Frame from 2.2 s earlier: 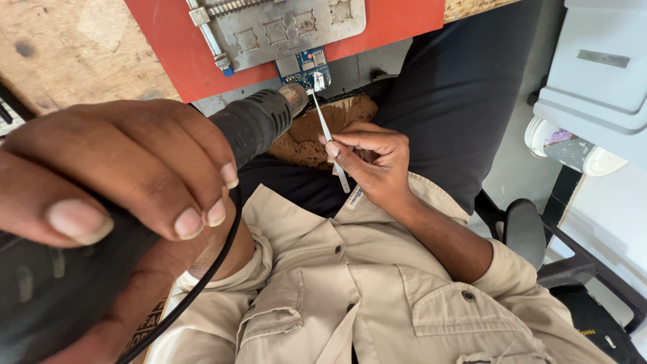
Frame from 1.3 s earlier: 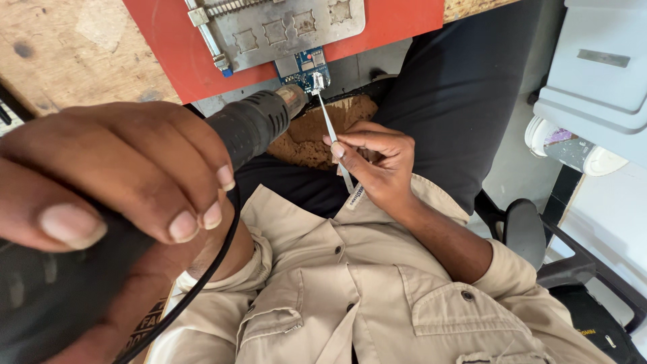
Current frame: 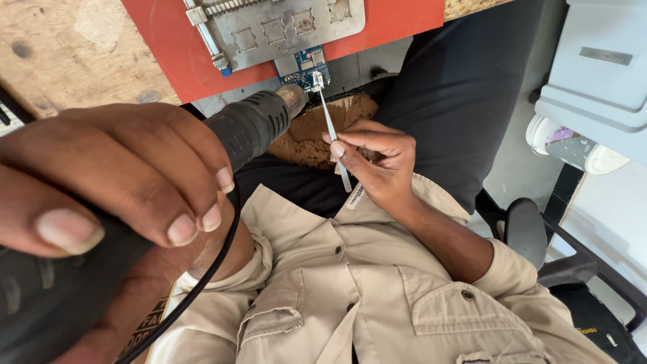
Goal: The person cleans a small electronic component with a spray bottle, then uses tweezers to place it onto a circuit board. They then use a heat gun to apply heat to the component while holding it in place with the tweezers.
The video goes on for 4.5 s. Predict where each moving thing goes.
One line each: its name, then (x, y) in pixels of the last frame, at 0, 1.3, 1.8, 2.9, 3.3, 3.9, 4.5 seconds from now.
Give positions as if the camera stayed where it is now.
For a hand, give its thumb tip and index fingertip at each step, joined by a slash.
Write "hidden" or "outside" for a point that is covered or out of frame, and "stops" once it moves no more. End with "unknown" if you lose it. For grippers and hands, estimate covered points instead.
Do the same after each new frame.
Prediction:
left hand: outside/(73, 221) outside/(86, 227) outside/(75, 219) outside/(74, 218) outside/(77, 223) outside/(82, 229) outside/(89, 237)

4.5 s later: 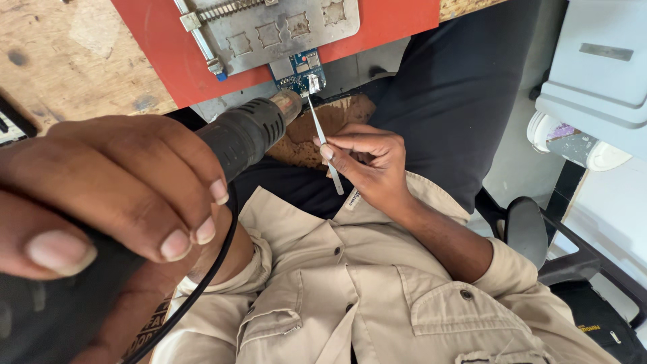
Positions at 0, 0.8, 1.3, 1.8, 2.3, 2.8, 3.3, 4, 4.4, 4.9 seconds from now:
black heat gun: (228, 144) (236, 142) (239, 140) (246, 142) (249, 145) stops
left hand: outside/(84, 242) outside/(90, 244) (116, 363)/(106, 238) (132, 352)/(128, 234) (136, 353)/(133, 237) (142, 350)/(147, 237) (144, 347)/(149, 241) (151, 336)/(154, 239) (157, 333)/(160, 241) (159, 328)/(166, 242)

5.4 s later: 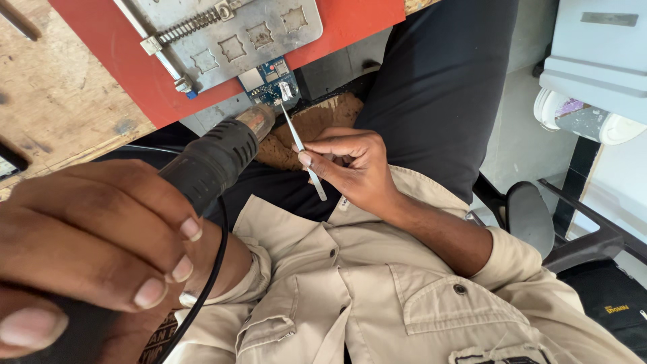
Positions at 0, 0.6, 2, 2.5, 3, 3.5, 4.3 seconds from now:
black heat gun: (199, 170) (199, 171) (198, 173) (198, 172) (204, 176) (208, 173) (233, 219)
left hand: (114, 362)/(116, 281) (114, 358)/(121, 282) (129, 358)/(140, 292) (149, 347)/(158, 292) (151, 340)/(161, 288) (136, 359)/(147, 304) outside/(202, 355)

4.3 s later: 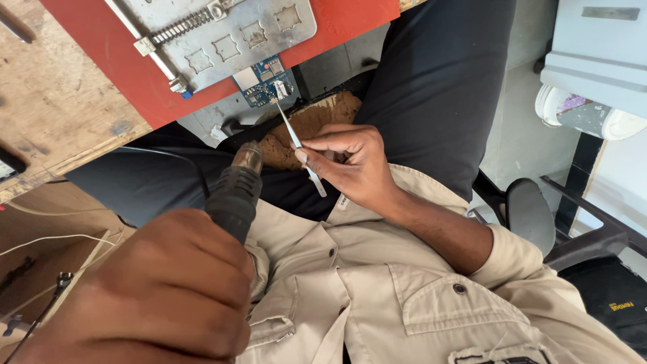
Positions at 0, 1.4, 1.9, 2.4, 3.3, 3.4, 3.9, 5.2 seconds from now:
left hand: outside/(201, 344) outside/(222, 352) outside/(222, 344) outside/(231, 341) outside/(235, 346) outside/(234, 341) outside/(232, 338) outside/(225, 331)
right hand: (301, 154)/(296, 145) (304, 157)/(299, 149) (303, 159)/(300, 151) (303, 158)/(301, 151) (304, 160)/(301, 152) (304, 159)/(302, 153) stops

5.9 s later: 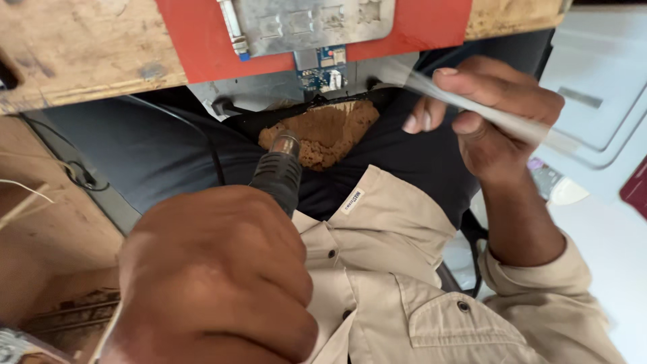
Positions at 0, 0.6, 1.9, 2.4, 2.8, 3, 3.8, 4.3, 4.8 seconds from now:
black heat gun: (273, 192) (253, 195) (291, 204) (278, 198) (268, 196) (266, 199) (255, 202) (249, 201) (248, 199)
metal tweezers: (477, 108) (437, 108) (419, 117) (435, 106) (435, 106) (440, 92) (434, 96) (431, 96) (419, 112)
left hand: outside/(278, 333) (246, 314)/(234, 310) (159, 254)/(139, 284) (222, 283)/(240, 290) (233, 288)/(229, 297) (233, 289)/(219, 304) (235, 290)/(246, 303) (221, 329)/(209, 318) (226, 323)/(212, 313)
right hand: (456, 124)/(442, 80) (395, 105)/(415, 95) (382, 110)/(398, 99) (393, 115)/(411, 93) (392, 114)/(408, 94) (388, 98)/(401, 81) (381, 98)/(395, 83) (378, 98)/(392, 83) (375, 112)/(384, 98)

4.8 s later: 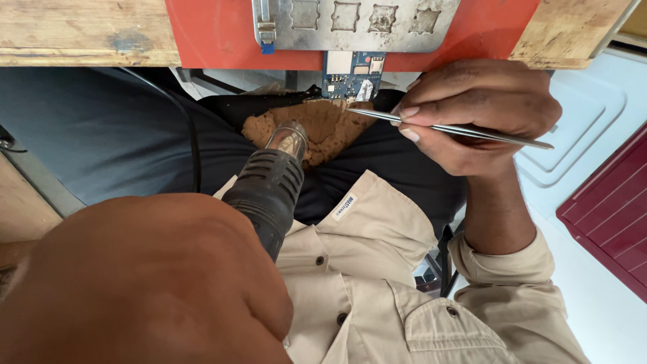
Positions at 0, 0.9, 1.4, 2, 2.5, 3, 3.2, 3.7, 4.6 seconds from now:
metal tweezers: (451, 128) (450, 126) (466, 115) (459, 117) (458, 116) (457, 116) (455, 127) (454, 144) (440, 140)
left hand: outside/(210, 352) outside/(192, 343) (222, 346)/(197, 334) outside/(186, 346) outside/(182, 345) outside/(196, 351) (236, 351)/(213, 340) (230, 330)/(199, 333) (231, 334)/(205, 332)
right hand: (400, 120)/(415, 107) (398, 114)/(413, 102) (410, 107)/(426, 94) (409, 108)/(424, 94) (409, 108)/(423, 93) (410, 110)/(425, 96) (405, 118)/(419, 107) (411, 118)/(423, 115) (393, 118)/(410, 115)

